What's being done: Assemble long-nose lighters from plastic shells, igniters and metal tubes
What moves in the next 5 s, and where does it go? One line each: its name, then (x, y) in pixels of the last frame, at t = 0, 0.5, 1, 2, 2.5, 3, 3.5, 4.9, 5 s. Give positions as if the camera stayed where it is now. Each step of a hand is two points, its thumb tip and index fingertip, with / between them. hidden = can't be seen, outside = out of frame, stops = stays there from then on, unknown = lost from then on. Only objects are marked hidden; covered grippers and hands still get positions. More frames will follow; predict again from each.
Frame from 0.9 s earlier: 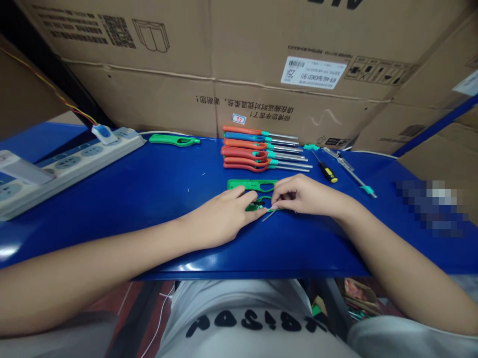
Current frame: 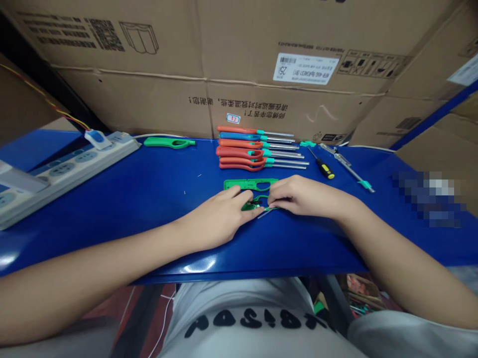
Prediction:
open green lighter shell with metal tube: (256, 203) (259, 203) (266, 203) (269, 202) (271, 202) (269, 202) (269, 203) (257, 204) (256, 204)
small teal plastic trigger: (310, 144) (310, 144) (310, 144) (310, 144) (318, 148) (327, 153) (338, 159) (266, 199) (265, 200)
black and yellow screwdriver: (323, 168) (323, 168) (323, 168) (325, 167) (311, 167) stops
left hand: (243, 216)/(265, 209) (247, 213)/(259, 212) (246, 212)/(258, 212) (248, 211)/(260, 206) (249, 210)/(261, 207) (246, 209)/(260, 206) (245, 210)/(259, 206) (248, 211)/(255, 201) (248, 210)/(255, 201)
right hand: (273, 204)/(271, 212) (272, 205)/(272, 213) (329, 147)/(315, 145) (324, 152)/(323, 142) (316, 153)/(307, 147) (318, 153)/(317, 153) (329, 164)/(327, 160) (275, 202)/(274, 203) (273, 202)/(272, 205)

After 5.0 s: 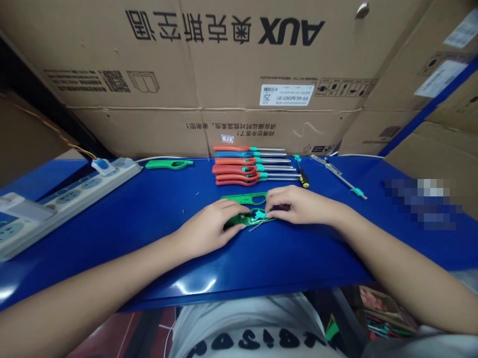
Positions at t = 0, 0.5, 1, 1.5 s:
small teal plastic trigger: (260, 215) (254, 215) (250, 215) (249, 217)

